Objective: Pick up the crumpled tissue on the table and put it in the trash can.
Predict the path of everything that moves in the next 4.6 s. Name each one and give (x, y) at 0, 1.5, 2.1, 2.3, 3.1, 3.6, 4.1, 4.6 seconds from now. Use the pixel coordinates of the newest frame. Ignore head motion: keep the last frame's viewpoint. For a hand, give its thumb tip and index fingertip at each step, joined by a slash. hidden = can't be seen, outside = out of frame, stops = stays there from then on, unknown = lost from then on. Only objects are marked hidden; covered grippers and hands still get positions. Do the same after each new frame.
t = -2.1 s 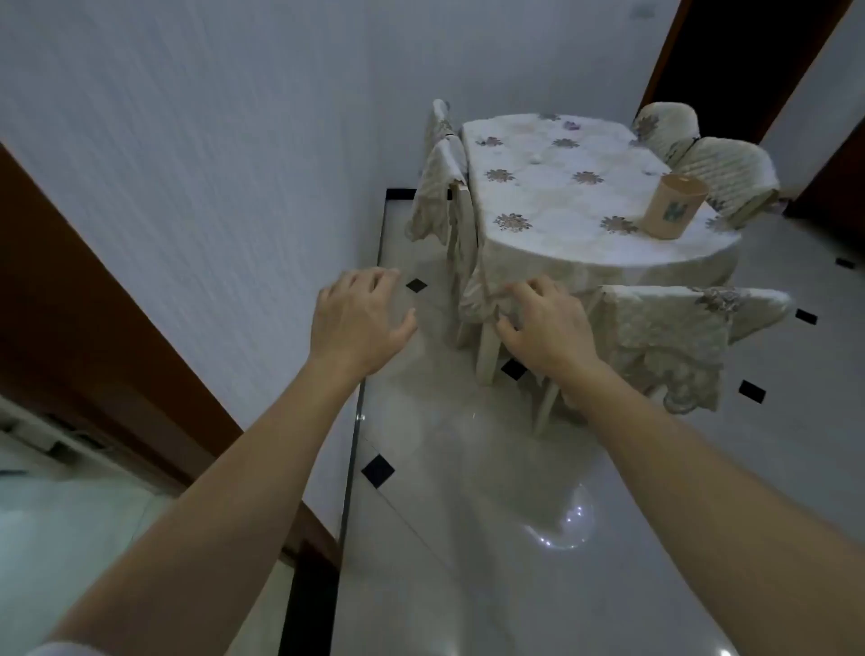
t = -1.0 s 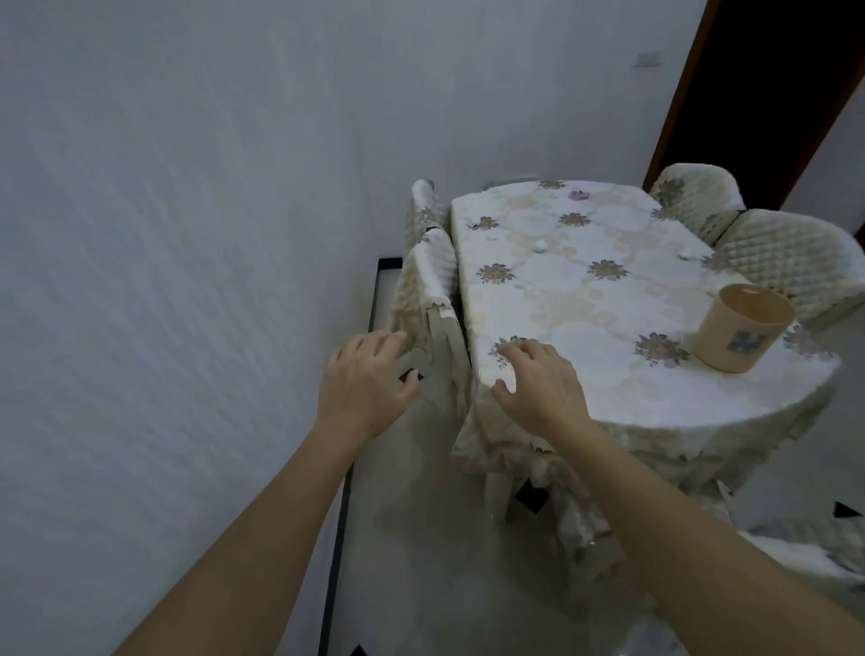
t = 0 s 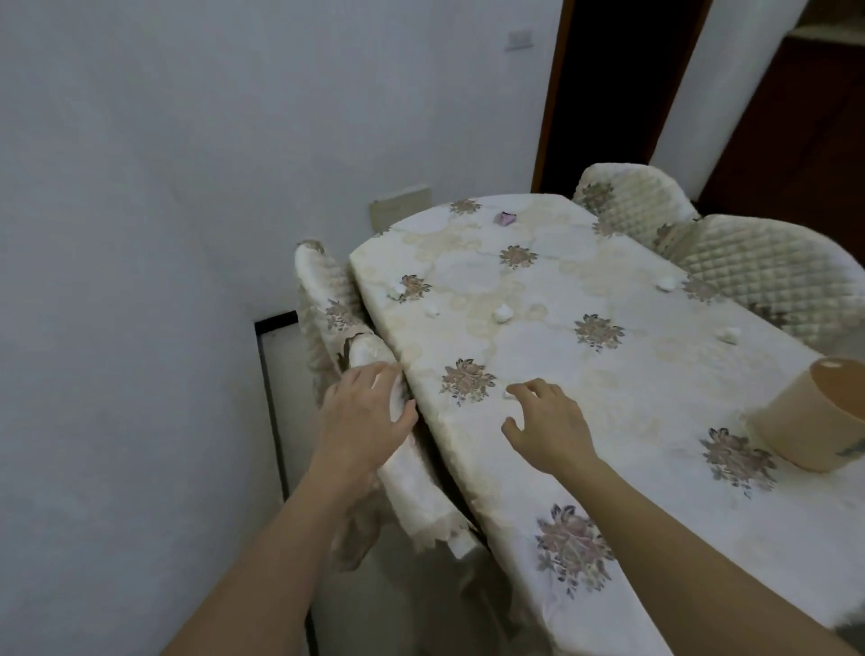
crumpled white tissue: (504, 314) (504, 314) (508, 319) (504, 320) (493, 314) (513, 345) (561, 433) (658, 556)
crumpled white tissue: hidden (514, 385) (518, 386) (516, 389) (540, 346) (572, 378) (612, 518) outside
left hand: (409, 402)/(396, 373) (469, 349)/(474, 330) (500, 324)/(512, 314) (500, 325)/(508, 317) (499, 321)/(507, 311) (523, 358)/(530, 345) (563, 450)/(580, 443) (661, 582)/(687, 576)
right hand: (509, 418)/(511, 390) (502, 386)/(522, 391) (507, 388)/(516, 395) (510, 393)/(516, 395) (536, 344)/(533, 346) (563, 372)/(562, 374) (603, 506)/(608, 507) outside

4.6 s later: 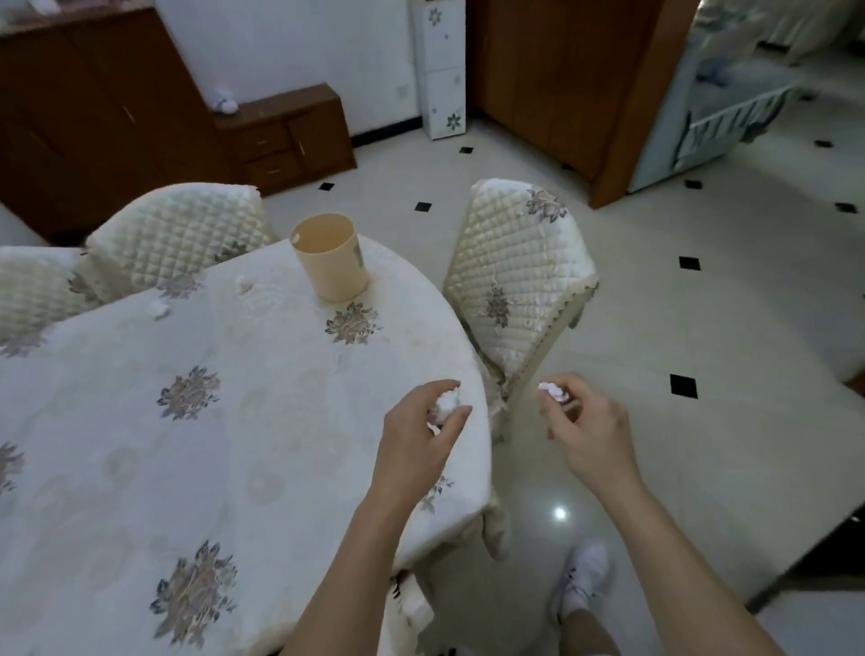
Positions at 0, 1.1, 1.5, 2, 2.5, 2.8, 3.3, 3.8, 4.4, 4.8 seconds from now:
crumpled white tissue: (446, 404) (596, 198) (554, 137) (521, 101) (511, 65) (486, 76) (393, 103) (357, 123) (325, 179) (343, 177)
crumpled white tissue: (553, 392) (641, 201) (591, 132) (531, 105) (501, 80) (472, 88) (376, 112) (329, 148) (308, 204) (332, 205)
left hand: (466, 409)/(459, 388) (602, 205)/(588, 199) (558, 145)/(547, 142) (519, 116)/(508, 115) (503, 86)/(493, 86) (477, 102)/(468, 102) (387, 131)/(380, 131) (351, 160)/(343, 165) (322, 210)/(313, 228) (314, 186)/(299, 201)
right hand: (543, 394)/(543, 391) (639, 202)/(638, 203) (589, 131)/(591, 132) (530, 105)/(534, 108) (502, 81)/(507, 83) (473, 91)/(476, 93) (378, 116)/(381, 117) (331, 153)/(332, 158) (310, 205)/(300, 218) (305, 183)/(281, 198)

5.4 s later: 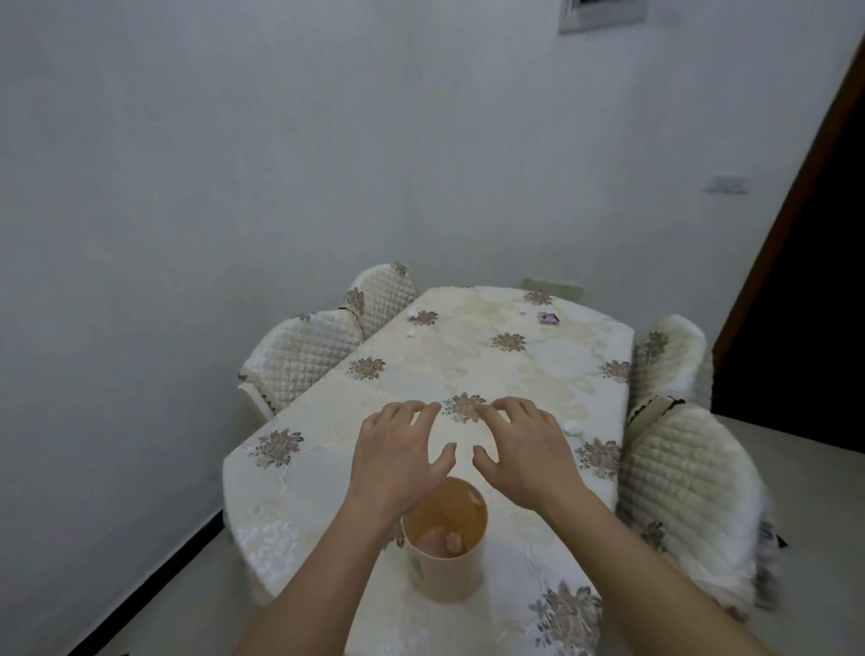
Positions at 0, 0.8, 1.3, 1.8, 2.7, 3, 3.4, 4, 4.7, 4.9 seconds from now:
crumpled white tissue: (549, 489) (549, 489) (549, 489) (549, 489) (549, 489) (549, 489) (549, 489) (544, 482) (572, 446) (586, 410)
crumpled white tissue: (573, 427) (573, 427) (573, 427) (573, 427) (573, 427) (573, 427) (573, 427) (572, 429) (578, 410) (585, 380)
left hand: (453, 444)/(435, 409) (793, 651)/(772, 593) outside outside (678, 386)/(647, 381) (644, 427)/(609, 429) (609, 482)/(582, 485) (559, 483)/(534, 476) (579, 441)/(575, 441) (594, 407)/(585, 404)
right hand: (477, 451)/(481, 412) outside outside outside (699, 369)/(681, 356) (645, 386)/(626, 374) (616, 408)/(598, 401) (579, 432)/(564, 421) (584, 410)/(580, 409) (595, 379)/(582, 377)

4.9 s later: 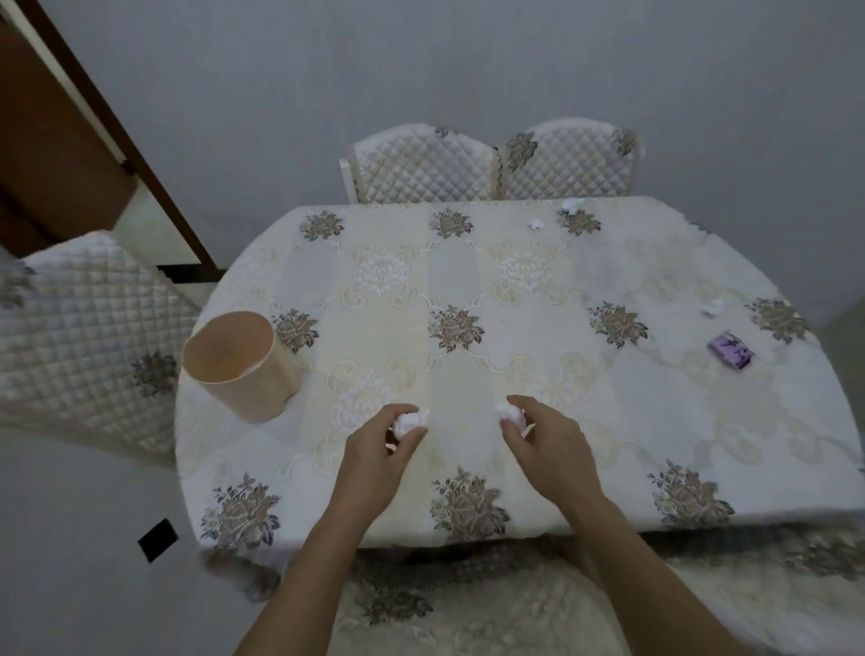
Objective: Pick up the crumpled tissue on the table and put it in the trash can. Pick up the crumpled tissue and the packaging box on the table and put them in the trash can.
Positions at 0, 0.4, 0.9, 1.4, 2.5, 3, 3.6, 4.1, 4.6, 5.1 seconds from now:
crumpled white tissue: (409, 422) (427, 403) (348, 453) outside outside outside (72, 252) (176, 300) (179, 328) (179, 328)
crumpled white tissue: (511, 413) (539, 388) (486, 426) (220, 573) outside outside (165, 281) (216, 328) (202, 347) (202, 347)
left hand: (422, 430)/(420, 417) (442, 412)/(441, 401) (367, 460)/(363, 448) outside outside outside (78, 259)/(93, 253) (170, 303)/(197, 299) (180, 296)/(213, 274) (179, 241)/(215, 213)
right hand: (506, 422)/(506, 404) (536, 398)/(533, 397) (476, 445)/(483, 431) (204, 608)/(201, 589) outside outside (144, 278)/(154, 278) (192, 325)/(209, 328) (197, 316)/(237, 307) (204, 260)/(247, 243)

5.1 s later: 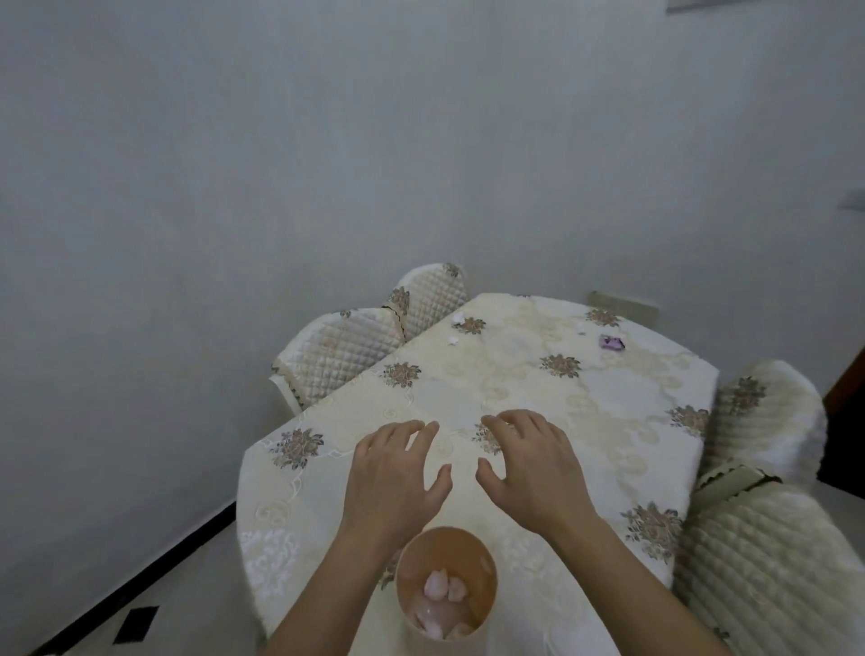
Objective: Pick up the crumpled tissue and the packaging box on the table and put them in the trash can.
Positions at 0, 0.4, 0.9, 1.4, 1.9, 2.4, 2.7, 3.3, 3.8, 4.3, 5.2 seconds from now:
left hand: (446, 468)/(432, 431) (530, 464)/(520, 428) (774, 603)/(765, 542) outside outside outside outside outside outside (811, 257)/(787, 250) (654, 240)/(635, 242)
right hand: (484, 464)/(489, 430) (591, 482)/(601, 449) outside outside outside outside outside outside outside (831, 263)/(820, 257) (663, 239)/(651, 237)

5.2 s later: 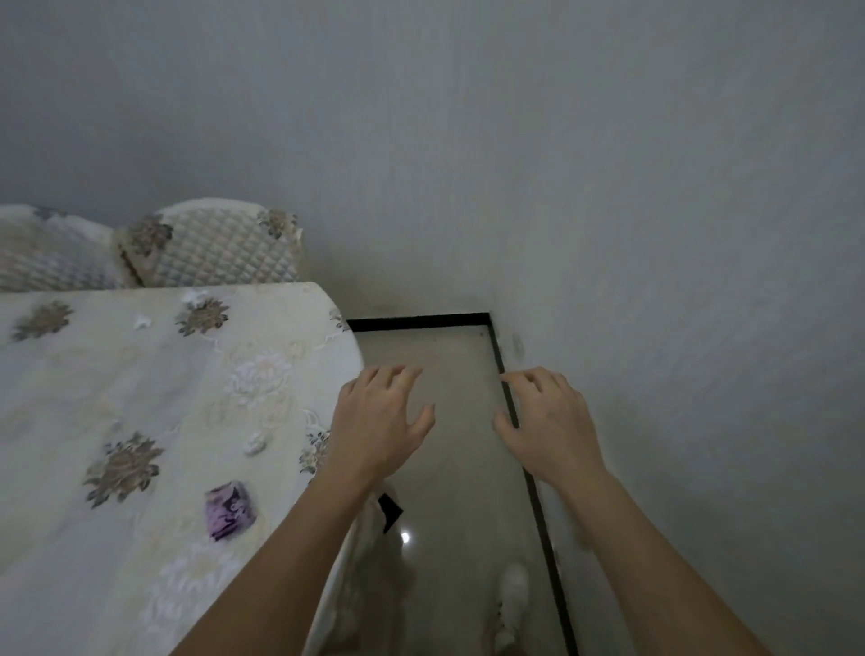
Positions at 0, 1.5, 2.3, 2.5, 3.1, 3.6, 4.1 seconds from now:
crumpled white tissue: (254, 442) (254, 442) (250, 449) (246, 427) (197, 356) (138, 445) outside
small purple packaging box: (228, 510) (228, 510) (208, 512) (194, 504) (116, 437) (48, 598) outside
left hand: (430, 404)/(415, 374) (233, 495)/(181, 519) (218, 519)/(214, 533) (200, 508)/(202, 525) (121, 438)/(130, 458) (49, 585)/(77, 607) outside
right hand: (503, 416)/(508, 389) (255, 434)/(237, 420) (251, 454)/(244, 450) (242, 432)/(239, 428) (188, 362)/(185, 359) (124, 462)/(124, 462) outside

